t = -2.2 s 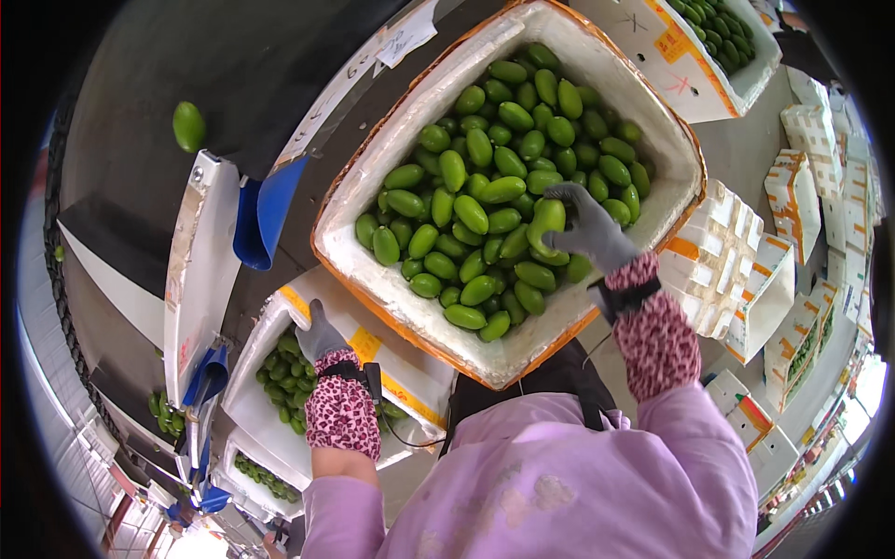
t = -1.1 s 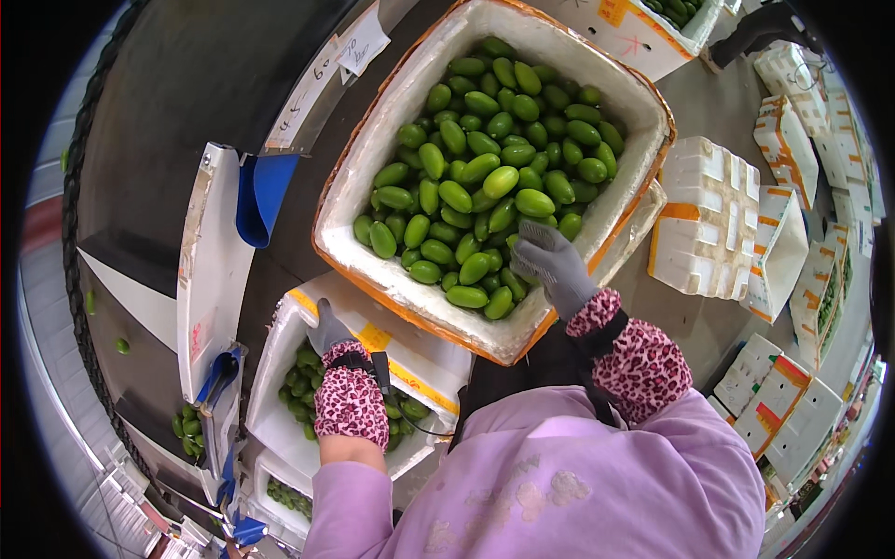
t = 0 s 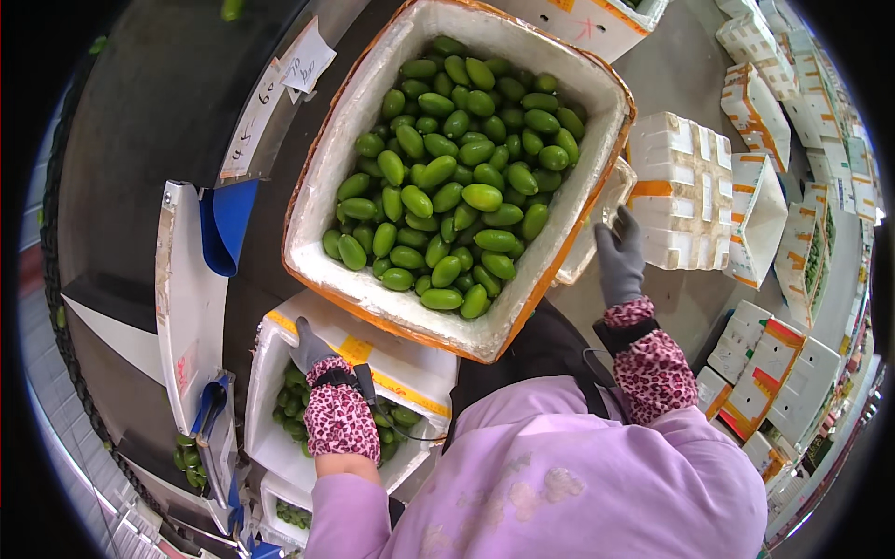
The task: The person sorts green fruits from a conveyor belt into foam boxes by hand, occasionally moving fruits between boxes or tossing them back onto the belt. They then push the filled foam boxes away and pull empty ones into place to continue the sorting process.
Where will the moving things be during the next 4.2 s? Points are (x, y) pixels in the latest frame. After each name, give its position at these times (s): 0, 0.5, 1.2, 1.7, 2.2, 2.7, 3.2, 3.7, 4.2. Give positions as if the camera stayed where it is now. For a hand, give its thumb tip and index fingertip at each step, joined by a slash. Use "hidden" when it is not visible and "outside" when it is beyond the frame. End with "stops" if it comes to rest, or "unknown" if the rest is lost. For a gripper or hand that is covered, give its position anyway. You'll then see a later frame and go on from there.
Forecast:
light green oval fruit: (482, 197) (462, 214) (492, 253) (580, 244) (584, 243) hidden hidden hidden hidden
right hand: (595, 225)/(613, 210) (458, 234)/(471, 202) (509, 216)/(465, 251) (592, 233)/(573, 232) (587, 269)/(572, 271) (483, 245)/(481, 256) (527, 139)/(554, 105) (393, 239)/(403, 181) (489, 226)/(454, 221)

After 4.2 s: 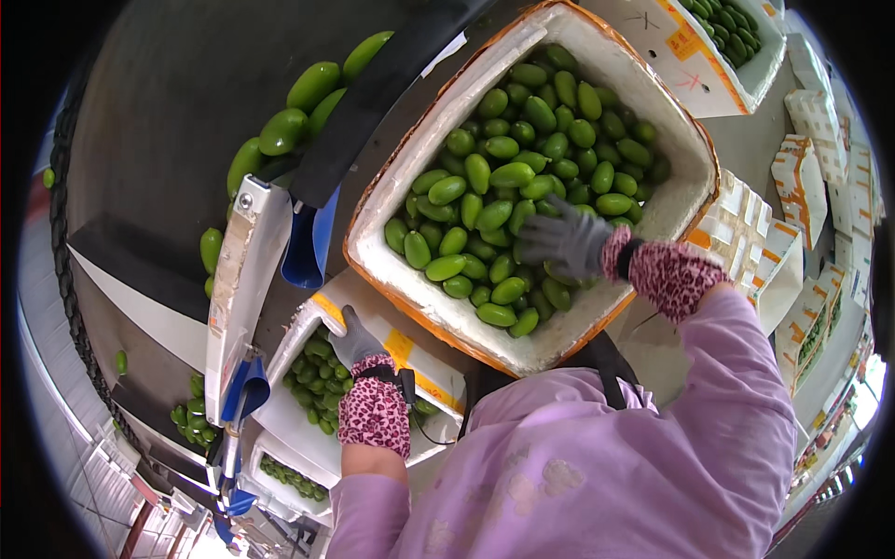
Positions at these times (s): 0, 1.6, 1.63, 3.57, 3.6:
small pile of green fruits: (280, 140) (280, 140) (280, 140) (279, 191) (276, 193)
left hand: (346, 305)/(345, 317) (350, 308)/(348, 322) (351, 307)/(349, 322) (364, 296)/(366, 310) (364, 296)/(365, 310)
right hand: (557, 250)/(524, 236) (547, 134)/(528, 110) (547, 125)/(530, 100) (257, 217)/(236, 217) (249, 218)/(230, 220)

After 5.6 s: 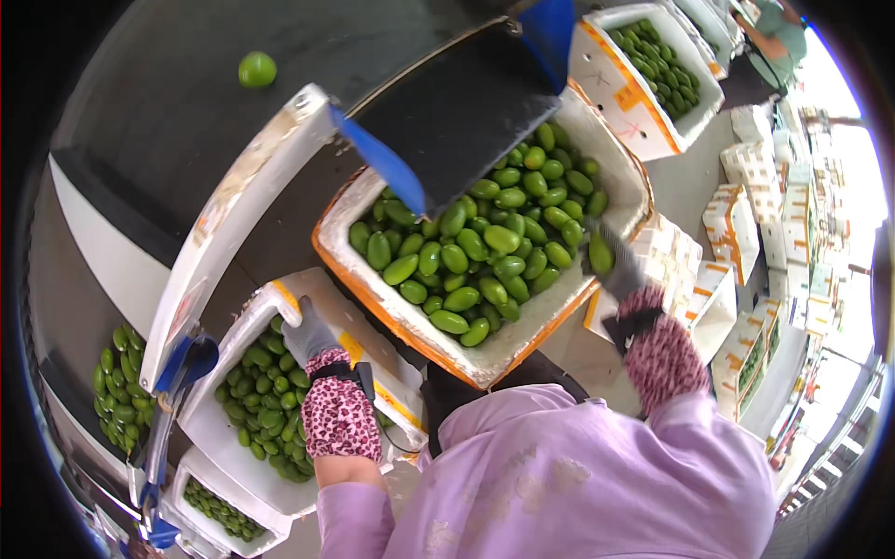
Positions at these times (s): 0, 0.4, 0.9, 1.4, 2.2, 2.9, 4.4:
black chute gate with blue sides: (454, 119) (454, 119) (461, 113) (486, 101) (472, 52) stops
left hand: (305, 294)/(301, 309) (299, 297)/(289, 305) (316, 313)/(281, 320) (457, 271)/(433, 249) (416, 228)/(369, 202) (513, 267)/(475, 218) (421, 489)/(410, 476)
right hand: (597, 237)/(584, 227) (629, 269)/(637, 262) (522, 140)/(510, 135) (567, 104)/(536, 86) (527, 175)/(529, 149) (529, 288)/(505, 205) (423, 444)/(420, 433)

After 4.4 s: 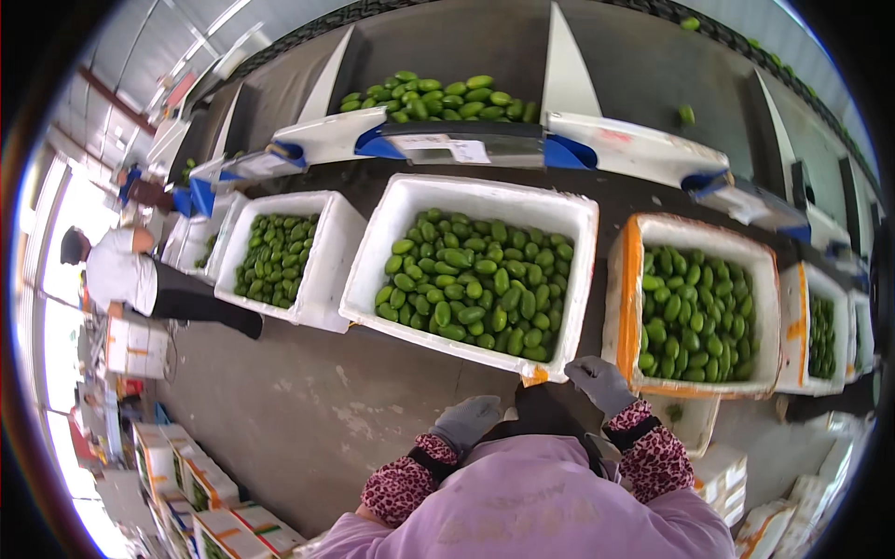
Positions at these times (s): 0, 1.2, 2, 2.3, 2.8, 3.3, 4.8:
black chute gate with blue sides: (468, 144) (458, 144) (476, 165) (476, 165) (483, 147) (495, 148) (462, 173)
pair of green fruits: hidden (471, 78) (480, 82) (496, 66) (590, 388) hidden hidden
left hand: (496, 412)/(494, 399) (382, 287)/(374, 284) (375, 305)/(366, 301) (372, 286)/(359, 279) (442, 139)/(434, 111) (449, 146)/(447, 127) (411, 255)/(412, 235)
right hand: (571, 368)/(568, 366) (493, 150)/(499, 131) (492, 93)/(497, 80) (516, 72)/(524, 77) (606, 385)/(601, 386) (579, 361)/(573, 368) (507, 260)/(506, 240)

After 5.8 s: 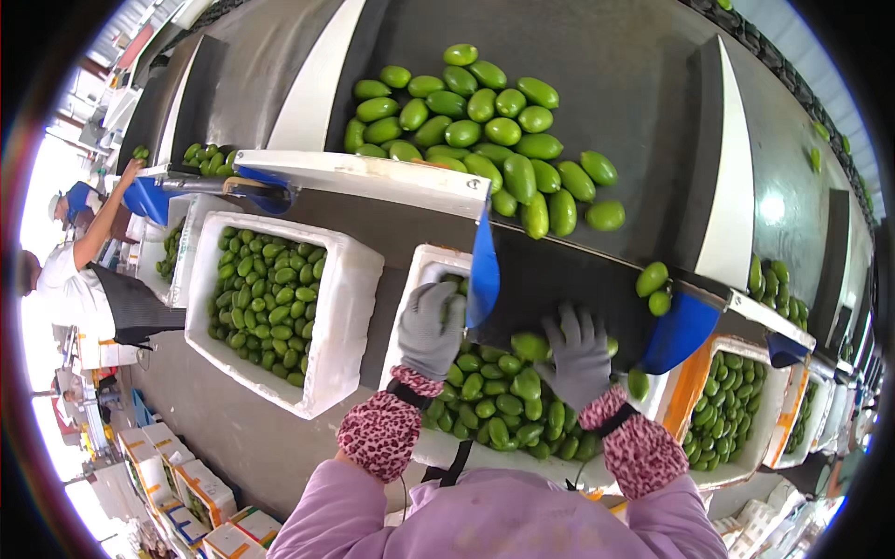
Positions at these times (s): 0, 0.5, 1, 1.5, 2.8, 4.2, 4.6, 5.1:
large pile of green fruits: (475, 133) (463, 127) (485, 158) (410, 134) (419, 143) hidden (579, 231) hidden
left hand: (457, 303)/(445, 287) (425, 305)/(409, 297) (424, 306)/(409, 298) (420, 307)/(404, 301) (430, 307)/(415, 299) (424, 309)/(411, 302) (426, 303)/(409, 296) (420, 297)/(405, 291)
right hand: (541, 364)/(550, 319) (461, 73)/(469, 52) (501, 138)/(521, 137) (510, 220)/(524, 219) (437, 136)/(440, 125) (362, 174)/(366, 151) (460, 172)/(464, 146) (534, 396)/(545, 368)

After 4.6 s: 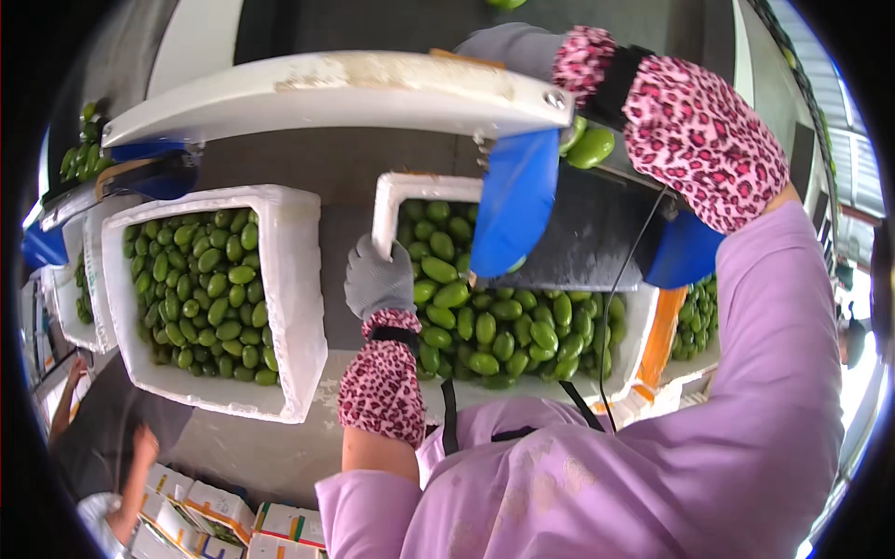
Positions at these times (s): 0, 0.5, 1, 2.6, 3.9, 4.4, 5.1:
left hand: (393, 245)/(369, 241) (385, 240)/(361, 236) (391, 234)/(346, 217) (381, 286)/(347, 277) (355, 272)/(311, 266) (368, 286)/(326, 273) (373, 288)/(343, 284)
right hand: (436, 75)/(431, 42) (551, 330)/(551, 295) (570, 386)/(576, 369) (419, 338)/(440, 303) (634, 408)/(621, 409) (608, 365)/(621, 348) (525, 302)/(533, 279)

